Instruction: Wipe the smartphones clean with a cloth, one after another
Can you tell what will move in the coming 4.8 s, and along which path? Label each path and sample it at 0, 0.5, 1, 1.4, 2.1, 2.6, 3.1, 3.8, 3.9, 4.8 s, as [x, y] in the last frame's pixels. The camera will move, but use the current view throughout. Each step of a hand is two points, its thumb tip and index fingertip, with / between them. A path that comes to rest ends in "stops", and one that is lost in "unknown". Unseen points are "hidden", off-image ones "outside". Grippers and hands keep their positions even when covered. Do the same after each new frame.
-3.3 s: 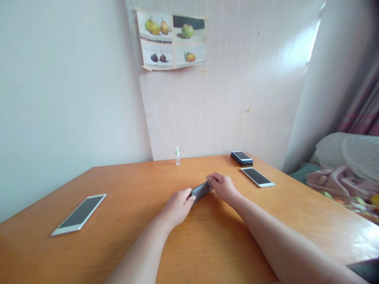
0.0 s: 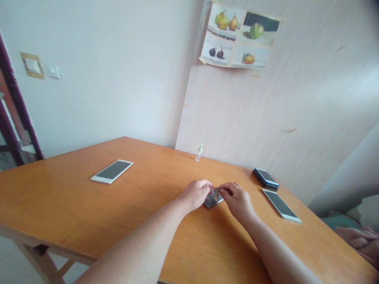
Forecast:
light gray cleaning cloth: [212, 196] [210, 193] hidden hidden hidden hidden [223, 196] [210, 201] [211, 202] [208, 198]
left hand: [208, 189]/[213, 192] [211, 207]/[205, 194] [210, 206]/[208, 190] [210, 205]/[208, 185] [210, 208]/[206, 183] [210, 208]/[207, 182] [210, 209]/[208, 185] [210, 208]/[208, 190] [210, 208]/[208, 190] [208, 205]/[206, 188]
right hand: [222, 190]/[219, 191] [211, 202]/[204, 199] [212, 201]/[205, 195] [207, 204]/[198, 196] [218, 194]/[215, 190] [219, 195]/[215, 191] [226, 202]/[217, 194] [216, 202]/[210, 204] [216, 202]/[212, 204] [213, 199]/[210, 199]

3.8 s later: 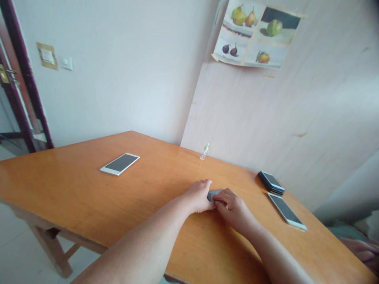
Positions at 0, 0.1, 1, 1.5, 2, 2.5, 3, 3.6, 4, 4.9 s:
dark gray smartphone: [214, 195] [215, 195] [214, 194] [212, 194] [213, 194] [216, 193] [216, 192] [223, 194] [222, 192] [228, 192]
light gray cleaning cloth: [214, 200] [215, 201] [212, 197] hidden hidden hidden hidden [222, 191] [214, 200] [220, 205]
left hand: [215, 207]/[213, 189] [215, 207]/[213, 189] [212, 204]/[211, 187] [209, 202]/[210, 183] [209, 202]/[210, 179] [210, 202]/[210, 182] [209, 202]/[210, 182] [212, 205]/[212, 182] [212, 206]/[212, 186] [212, 206]/[212, 198]
right hand: [221, 202]/[214, 203] [221, 201]/[217, 203] [217, 198]/[214, 198] [217, 195]/[212, 195] [213, 193]/[208, 193] [215, 195]/[212, 195] [215, 195]/[213, 195] [221, 191]/[220, 193] [222, 200]/[220, 201] [227, 208]/[226, 211]

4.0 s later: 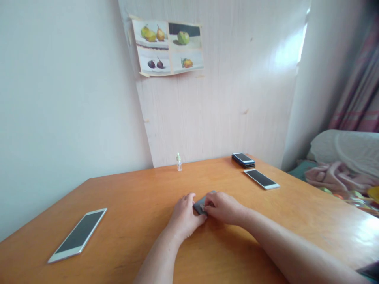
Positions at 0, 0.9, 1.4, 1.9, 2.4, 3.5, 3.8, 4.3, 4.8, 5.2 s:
dark gray smartphone: [201, 204] [206, 202] [206, 203] [203, 205] [208, 209] stops
light gray cleaning cloth: [204, 209] [211, 211] [209, 210] [209, 211] [202, 197] [198, 200] stops
left hand: [203, 217]/[196, 196] [203, 217]/[201, 208] [203, 217]/[201, 208] [203, 216]/[200, 208] [203, 199]/[201, 198] [194, 188]/[195, 193] [191, 186]/[194, 193] [189, 185]/[195, 190] [194, 193]/[189, 181] [194, 195]/[194, 189]
right hand: [210, 206]/[209, 206] [217, 211]/[218, 213] [214, 206]/[214, 207] [212, 205]/[209, 205] [209, 198]/[206, 193] [204, 204]/[203, 202] [206, 195]/[207, 203] [209, 186]/[212, 196] [211, 183]/[209, 191] [206, 197]/[205, 183]

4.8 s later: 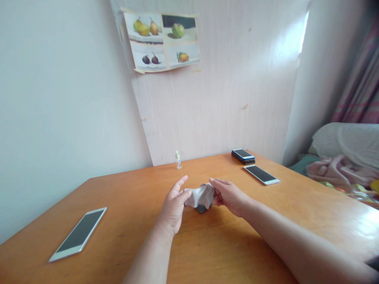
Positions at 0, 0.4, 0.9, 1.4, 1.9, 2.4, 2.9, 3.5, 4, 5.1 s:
left hand: [193, 190]/[187, 178] [193, 192]/[193, 187] [193, 192]/[193, 190] [200, 193]/[199, 195] [195, 189]/[197, 190] [203, 196]/[202, 195] [197, 190]/[197, 191] [196, 192]/[190, 189] [195, 189]/[194, 191] [198, 191]/[196, 187]
right hand: [209, 180]/[208, 189] [205, 194]/[204, 180] [208, 191]/[207, 194] [205, 190]/[207, 192] [204, 195]/[204, 192] [207, 185]/[204, 191] [203, 193]/[204, 191] [205, 190]/[207, 193] [205, 190]/[206, 192] [202, 191]/[200, 192]

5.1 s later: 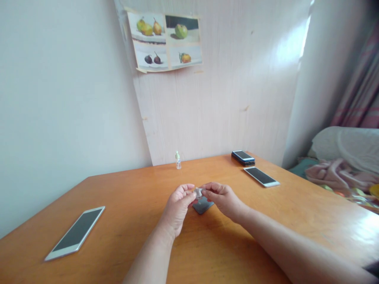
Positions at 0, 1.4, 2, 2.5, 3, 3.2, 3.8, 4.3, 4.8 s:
light gray cleaning cloth: [198, 193] hidden hidden hidden hidden [207, 205] [205, 207] [208, 212] hidden
left hand: [197, 192]/[195, 188] [201, 215]/[196, 198] [202, 213]/[195, 192] [203, 214]/[191, 187] [204, 216]/[195, 196] [205, 216]/[195, 198] [203, 213]/[197, 197] [201, 215]/[196, 197] [199, 213]/[195, 196]
right hand: [202, 192]/[200, 193] [205, 203]/[203, 208] [203, 205]/[197, 201] [206, 199]/[203, 193] [216, 202]/[209, 195] [215, 206]/[205, 207] [210, 208]/[207, 209] [215, 210]/[211, 212] [206, 208]/[203, 213]

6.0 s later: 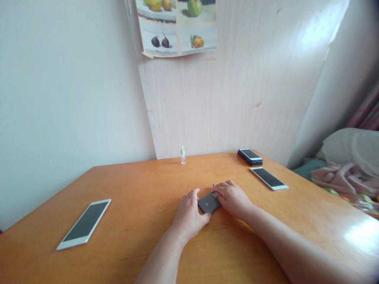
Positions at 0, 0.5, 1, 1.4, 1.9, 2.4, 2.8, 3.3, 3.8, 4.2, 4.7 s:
dark gray smartphone: [209, 203] [213, 201] [213, 201] [212, 202] [217, 201] [221, 205] stops
light gray cleaning cloth: [214, 190] [219, 187] [212, 188] [210, 188] [214, 193] [201, 195] [206, 196] [203, 197] [202, 203] [209, 198] [208, 200]
left hand: [207, 215]/[200, 191] [207, 215]/[198, 190] [206, 216]/[200, 191] [206, 214]/[202, 194] [211, 209]/[204, 192] [201, 189]/[202, 197] [208, 194]/[212, 202] [198, 189]/[200, 194] [195, 187]/[198, 193] [200, 189]/[197, 184] [205, 193]/[206, 194]
right hand: [214, 195]/[209, 195] [218, 196]/[214, 191] [218, 190]/[214, 187] [214, 194]/[209, 192] [217, 185]/[215, 188] [215, 187]/[215, 190] [207, 201]/[210, 201] [217, 191]/[218, 193] [210, 199]/[209, 197] [217, 190]/[217, 194] [214, 193]/[212, 193]

